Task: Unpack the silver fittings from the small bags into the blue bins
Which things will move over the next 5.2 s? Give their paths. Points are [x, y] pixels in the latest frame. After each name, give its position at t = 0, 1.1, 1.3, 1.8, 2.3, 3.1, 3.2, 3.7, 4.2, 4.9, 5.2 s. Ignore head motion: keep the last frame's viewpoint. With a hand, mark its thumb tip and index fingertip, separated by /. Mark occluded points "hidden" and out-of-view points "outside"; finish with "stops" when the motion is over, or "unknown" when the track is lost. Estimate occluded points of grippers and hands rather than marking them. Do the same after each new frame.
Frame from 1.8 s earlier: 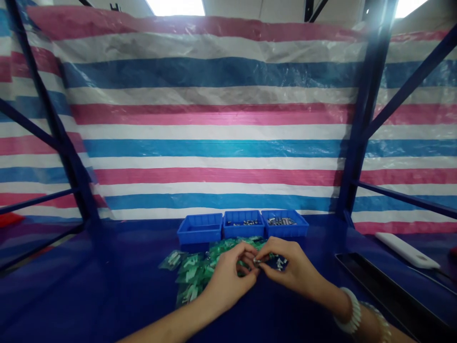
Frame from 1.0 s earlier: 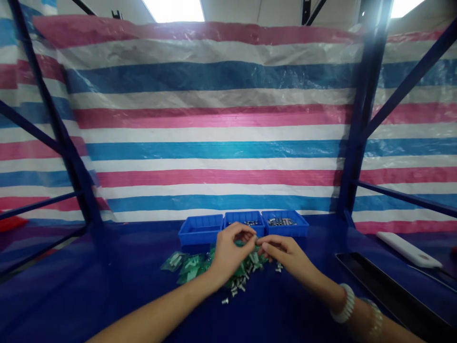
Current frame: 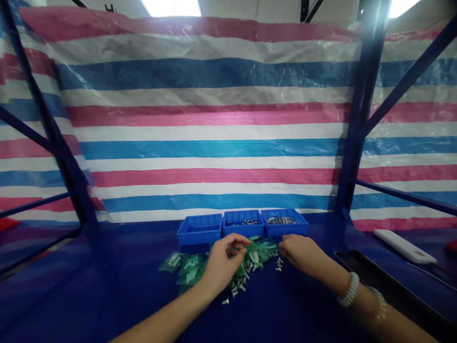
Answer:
small silver fitting: hidden [265, 259] [263, 260] [258, 246] hidden hidden hidden hidden hidden hidden hidden
small silver fitting: hidden hidden hidden hidden hidden hidden hidden [260, 260] [262, 261] [257, 256] [259, 248]
left hand: [246, 250]/[251, 246] [258, 277]/[264, 261] [263, 273]/[261, 260] [257, 247]/[261, 246] [242, 224]/[248, 214] [248, 256]/[255, 247] [249, 257]/[256, 249] [257, 262]/[260, 256] [264, 261]/[259, 260] [257, 263]/[261, 255] [257, 247]/[264, 243]
right hand: [292, 252]/[287, 260] [269, 260]/[265, 261] [263, 259]/[265, 261] [258, 248]/[257, 256] [285, 265]/[272, 261] [273, 280]/[262, 283] [271, 278]/[263, 283] [258, 264]/[259, 261] [261, 266]/[258, 263] [258, 254]/[256, 259] [261, 249]/[259, 264]

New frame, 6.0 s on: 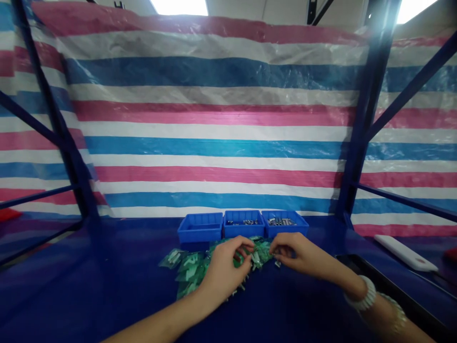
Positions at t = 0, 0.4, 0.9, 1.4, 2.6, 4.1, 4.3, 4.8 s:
left hand: [248, 259]/[255, 252] [261, 278]/[257, 261] [259, 258]/[260, 255] [242, 232]/[251, 227] [266, 268]/[265, 264] [255, 264]/[262, 251] [262, 268]/[266, 259] [258, 258]/[258, 250]
right hand: [280, 257]/[271, 258] [261, 264]/[261, 264] [258, 254]/[260, 270] [280, 262]/[275, 260] [262, 255]/[265, 258] [267, 250]/[263, 252] [263, 257]/[261, 259] [259, 248]/[261, 259]

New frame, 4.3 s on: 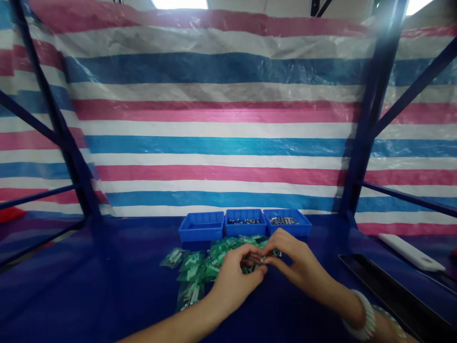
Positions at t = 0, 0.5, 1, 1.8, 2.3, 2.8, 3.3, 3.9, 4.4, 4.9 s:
small silver fitting: [263, 260] [261, 251] [253, 214] hidden hidden hidden hidden hidden hidden hidden
small silver fitting: hidden hidden hidden hidden [262, 261] [253, 226] hidden hidden hidden hidden
small silver fitting: hidden hidden hidden hidden hidden hidden hidden [264, 254] [259, 256] [255, 258]
left hand: [264, 268]/[268, 259] [260, 258]/[260, 250] [252, 220]/[256, 215] [247, 253]/[259, 245] [267, 273]/[262, 260] [251, 228]/[254, 225] [242, 247]/[252, 240] [246, 263]/[256, 256] [248, 269]/[256, 257] [251, 248]/[254, 250]
right hand: [265, 257]/[263, 259] [262, 247]/[263, 259] [272, 230]/[269, 240] [283, 251]/[275, 252] [260, 257]/[264, 261] [263, 242]/[263, 254] [262, 273]/[265, 272] [263, 256]/[262, 252] [263, 258]/[262, 256] [256, 255]/[257, 269]

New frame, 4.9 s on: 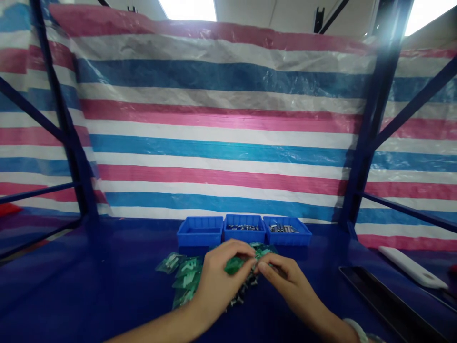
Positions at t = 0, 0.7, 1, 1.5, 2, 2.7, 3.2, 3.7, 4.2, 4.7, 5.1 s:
small silver fitting: hidden hidden hidden [260, 276] [257, 244] hidden hidden hidden hidden hidden hidden
small silver fitting: hidden hidden hidden hidden hidden hidden [263, 260] [258, 277] [255, 218] hidden hidden
left hand: [253, 256]/[256, 258] [249, 264]/[262, 249] [242, 264]/[249, 248] [261, 292]/[264, 275] [254, 243]/[262, 240] [244, 258]/[255, 248] [248, 270]/[259, 258] [261, 280]/[259, 278] [251, 223]/[259, 216] [241, 245]/[247, 221] [253, 278]/[260, 260]
right hand: [258, 264]/[257, 278] [259, 291]/[247, 290] [259, 279]/[250, 281] [258, 274]/[265, 277] [261, 259]/[263, 275] [261, 281]/[259, 283] [265, 262]/[260, 261] [260, 271]/[262, 276] [263, 262]/[260, 270] [263, 271]/[261, 279] [264, 269]/[259, 269]

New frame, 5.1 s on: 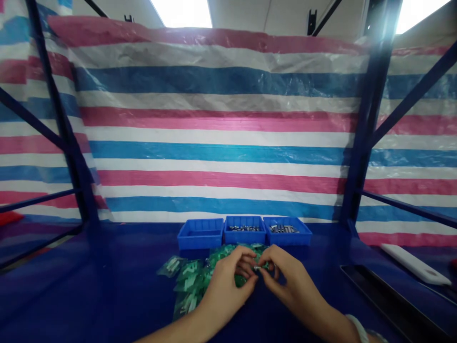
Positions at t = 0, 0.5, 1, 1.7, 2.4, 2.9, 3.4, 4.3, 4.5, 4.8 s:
left hand: [254, 279]/[260, 261] [261, 273]/[262, 270] [246, 221]/[253, 217] [242, 253]/[252, 248] [246, 258]/[255, 253] [248, 264]/[258, 258] [264, 279]/[265, 269] [243, 225]/[248, 215] [238, 244]/[246, 235] [236, 252]/[243, 246]
right hand: [264, 270]/[259, 270] [261, 260]/[266, 279] [272, 255]/[283, 270] [278, 265]/[283, 271] [274, 266]/[278, 271] [282, 265]/[280, 265] [267, 271]/[265, 270] [273, 268]/[266, 271] [277, 268]/[270, 272] [274, 272]/[268, 272]

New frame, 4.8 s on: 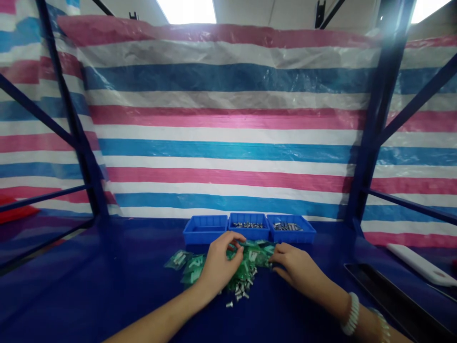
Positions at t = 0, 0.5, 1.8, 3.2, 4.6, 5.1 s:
small silver fitting: hidden [270, 263] [259, 267] hidden hidden hidden
left hand: [240, 248]/[247, 242] [241, 253]/[249, 249] [257, 274]/[262, 266] [243, 230]/[246, 227] [260, 258]/[265, 259] [234, 226]/[240, 220]
right hand: [278, 268]/[272, 268] [272, 266]/[271, 266] [266, 272]/[261, 270] [285, 266]/[285, 263] [266, 258]/[260, 269] [278, 263]/[275, 265]

